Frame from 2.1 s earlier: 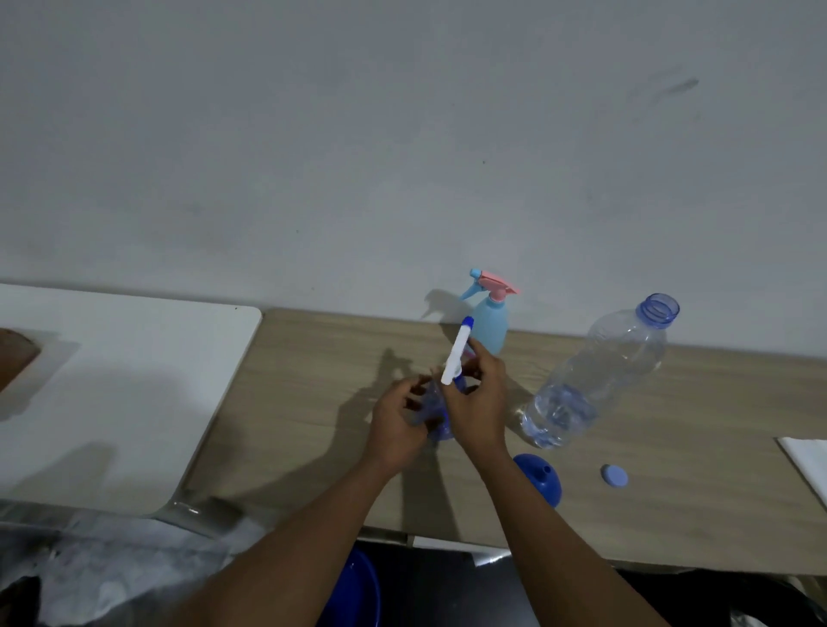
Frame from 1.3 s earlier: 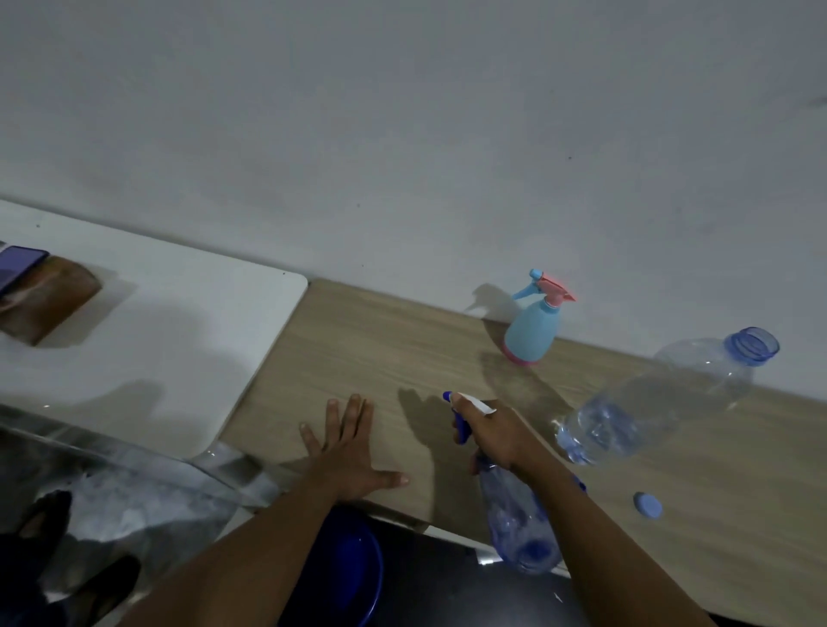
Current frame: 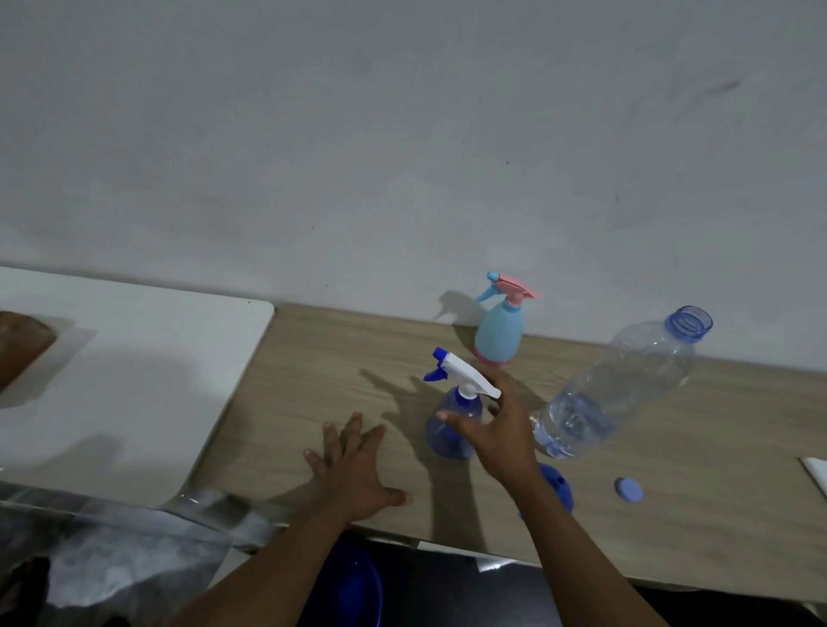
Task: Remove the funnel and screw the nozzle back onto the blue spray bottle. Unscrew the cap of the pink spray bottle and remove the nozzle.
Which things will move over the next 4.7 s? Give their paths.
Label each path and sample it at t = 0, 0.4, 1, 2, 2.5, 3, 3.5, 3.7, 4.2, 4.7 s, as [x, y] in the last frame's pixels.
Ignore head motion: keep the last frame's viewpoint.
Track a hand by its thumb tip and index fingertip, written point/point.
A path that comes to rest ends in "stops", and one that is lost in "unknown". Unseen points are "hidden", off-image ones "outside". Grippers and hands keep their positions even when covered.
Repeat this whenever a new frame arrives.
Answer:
translucent blue spray bottle with white nozzle: [456, 416] [451, 373] [421, 316] stops
light blue bottle with pink base: [499, 334] [499, 334] [499, 334] [503, 328] [461, 387] [440, 423] stops
pink spray nozzle with blue trigger: [513, 288] [513, 288] [513, 288] [514, 288] [475, 344] [446, 387] stops
left hand: [411, 496]/[380, 420] [428, 493]/[390, 404] [429, 486]/[385, 400] [500, 343]/[498, 314] [472, 390]/[453, 364] [451, 436]/[429, 397] [450, 431]/[437, 393] [439, 437]/[432, 393] stops
right hand: [440, 416]/[469, 376] [437, 393]/[465, 352] [413, 329]/[434, 296] [514, 337]/[523, 315] [482, 409]/[481, 374] [455, 432]/[464, 404] [433, 406]/[449, 392] [436, 409]/[449, 379] [436, 405]/[483, 349] [431, 406]/[489, 345]

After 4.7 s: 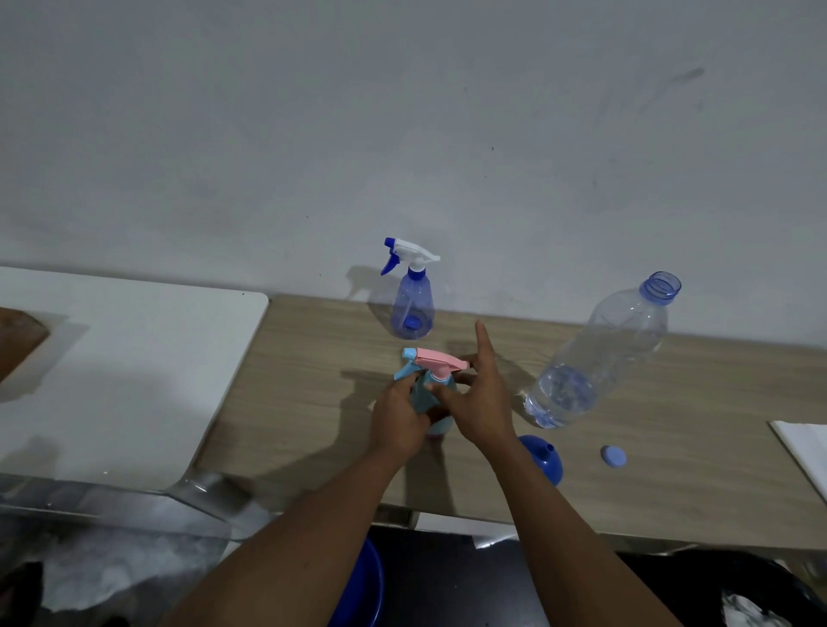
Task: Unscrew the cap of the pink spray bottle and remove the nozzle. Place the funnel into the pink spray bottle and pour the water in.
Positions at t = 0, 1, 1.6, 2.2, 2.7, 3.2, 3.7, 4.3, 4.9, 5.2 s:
pink spray nozzle with blue trigger: [438, 361] [443, 357] [490, 324] [478, 380] stops
blue plastic funnel: [543, 459] [543, 459] [543, 459] [543, 459] [543, 459] [528, 449] [490, 403] [485, 388] [448, 357] [441, 357]
left hand: [435, 410]/[427, 377] [440, 404]/[432, 377] [454, 412]/[431, 371] [453, 410]/[428, 369] [454, 413]/[432, 372] [452, 413]/[431, 373] [448, 413]/[429, 374] [447, 411]/[428, 373] [451, 409]/[432, 379] [441, 401]/[434, 383]
right hand: [427, 381]/[480, 322] [434, 373]/[454, 335] [492, 339]/[509, 327] [482, 392]/[489, 391] [526, 439]/[552, 421] [510, 466]/[542, 432] [477, 422]/[506, 378] [478, 396]/[500, 365] [418, 383]/[448, 318] [409, 382]/[442, 313]

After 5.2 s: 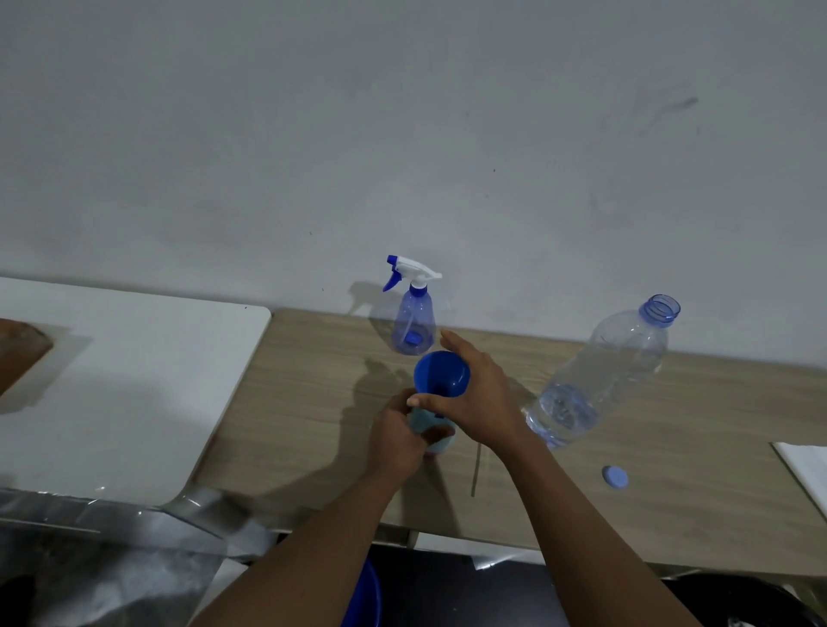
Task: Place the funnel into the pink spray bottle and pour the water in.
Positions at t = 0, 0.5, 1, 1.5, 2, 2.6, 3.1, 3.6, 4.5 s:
light blue bottle with pink base: [432, 427] [437, 424] [439, 423] [445, 429] [448, 438] stops
large clear plastic water bottle: [601, 371] [601, 371] [608, 374] [617, 374] [582, 423] [587, 421] [598, 414] [601, 409] [577, 414]
left hand: [441, 419]/[435, 401] [457, 433]/[431, 399] [455, 430]/[430, 395] [477, 414]/[422, 369] [474, 403]/[425, 358] stops
right hand: [410, 400]/[444, 331] [539, 424]/[548, 432] [554, 403]/[609, 367] [565, 397]/[620, 359] [566, 449]/[575, 367] [587, 445]/[572, 360] [595, 434]/[571, 355] [599, 425]/[569, 351] [562, 438]/[573, 359]

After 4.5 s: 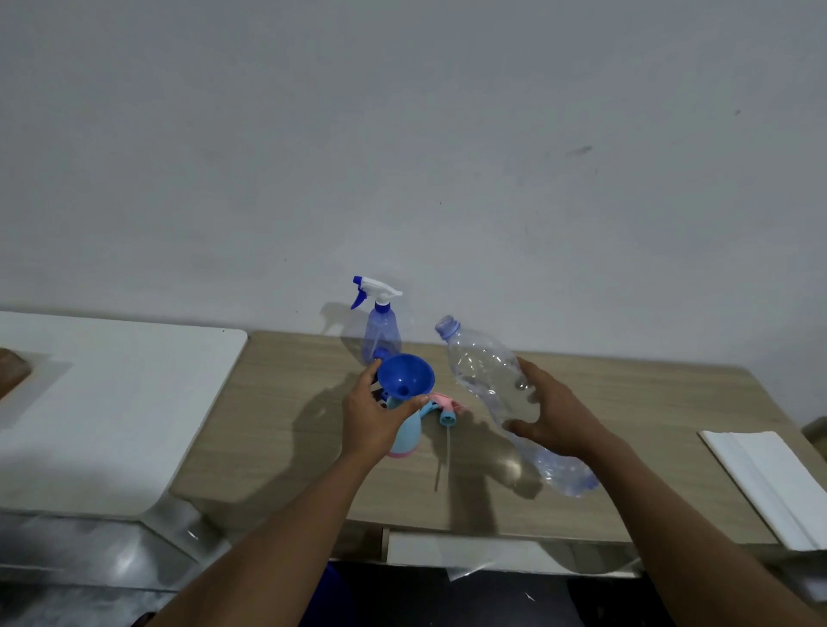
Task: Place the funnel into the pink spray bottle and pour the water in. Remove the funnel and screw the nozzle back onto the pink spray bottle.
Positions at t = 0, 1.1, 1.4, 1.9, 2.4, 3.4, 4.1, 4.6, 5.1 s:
light blue bottle with pink base: [406, 430] [405, 425] [400, 424] [402, 421] [402, 419] [402, 417] [400, 418] [399, 418] [392, 420]
pink spray nozzle with blue trigger: [443, 403] [443, 403] [443, 403] [443, 403] [443, 403] [441, 399] [447, 300] [411, 357] [400, 377]
blue plastic funnel: [404, 378] [404, 380] [402, 379] [417, 361] [471, 458] [466, 465] stops
large clear plastic water bottle: [513, 401] [538, 384] stops
left hand: [426, 400]/[384, 362] [429, 407]/[386, 366] [397, 421]/[373, 372] [408, 416]/[390, 392] [408, 419]/[390, 393] [408, 417]/[390, 393] [405, 419]/[391, 395] [407, 418]/[390, 393] [400, 424]/[386, 391]
right hand: [504, 424]/[510, 356] [444, 448]/[460, 413] [410, 412]/[435, 366] [403, 390]/[433, 345] [449, 483]/[470, 433] [449, 412]/[444, 403] [443, 319]/[446, 310] [409, 377]/[410, 363] [394, 398]/[404, 383]

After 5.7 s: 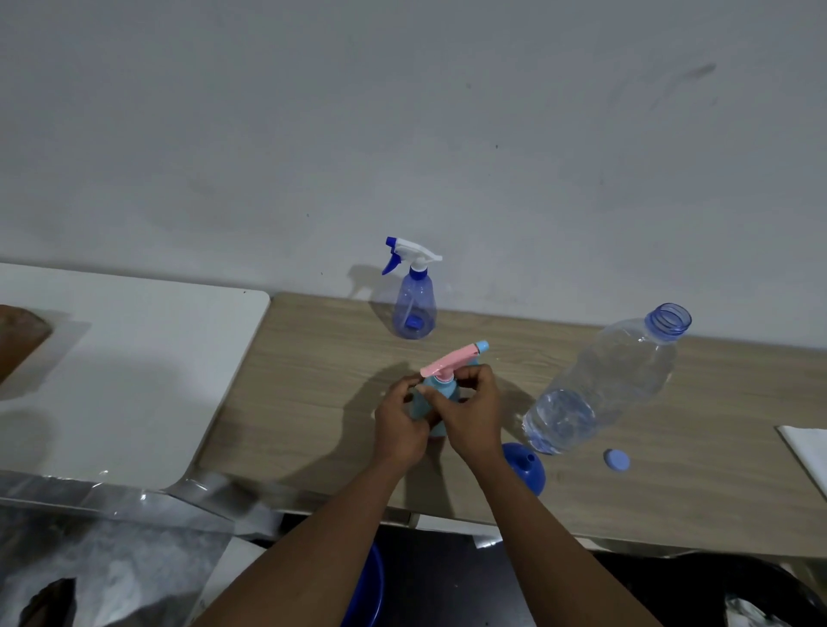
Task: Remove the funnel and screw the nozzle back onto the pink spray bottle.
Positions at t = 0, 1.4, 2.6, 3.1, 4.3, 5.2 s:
light blue bottle with pink base: [428, 403] [431, 403] [433, 404] [472, 479] [453, 434] [469, 318]
pink spray nozzle with blue trigger: [451, 362] [451, 362] [454, 363] [449, 383] [466, 385] [479, 273]
left hand: [435, 411]/[425, 382] [443, 412]/[425, 378] [441, 414]/[425, 394] [383, 459]/[316, 414] [416, 487]/[357, 412] [418, 485]/[358, 408]
right hand: [427, 389]/[453, 374] [436, 385]/[440, 369] [435, 382]/[476, 350] [433, 375]/[428, 401] [440, 399]/[453, 374] [459, 316]/[487, 291]

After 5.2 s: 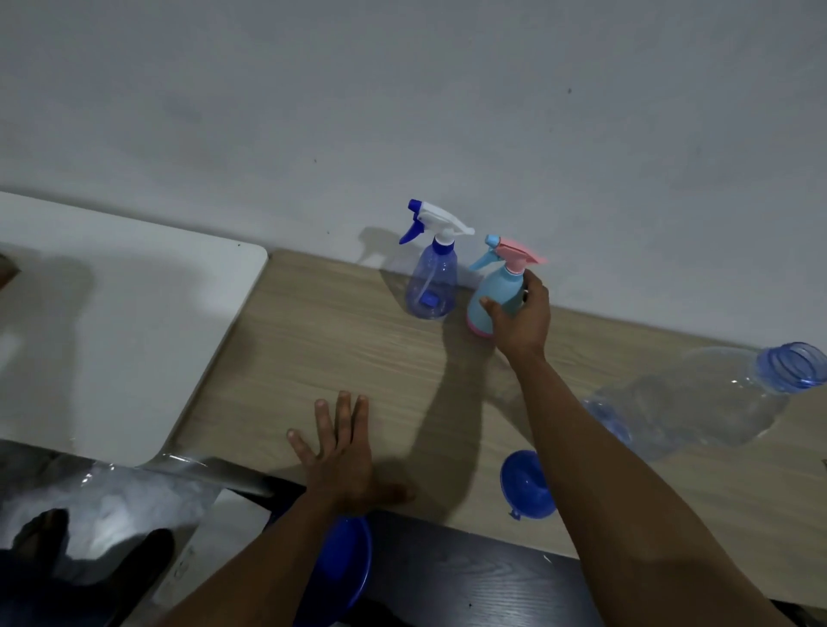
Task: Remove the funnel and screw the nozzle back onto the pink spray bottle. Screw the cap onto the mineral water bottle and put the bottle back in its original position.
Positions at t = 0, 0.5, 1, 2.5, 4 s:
large clear plastic water bottle: [694, 399] [694, 399] [694, 399] [709, 438] [692, 431]
small light blue bottle cap: [645, 484] [645, 484] [645, 484] [809, 367] [794, 360]
left hand: [419, 494]/[358, 396] [419, 495]/[356, 395] [430, 490]/[379, 406] [787, 438]/[696, 336] [759, 432]/[691, 343]
right hand: [484, 301]/[520, 275] [493, 307]/[546, 281] [592, 494]/[598, 478] outside/[792, 333] [784, 376]/[782, 317]

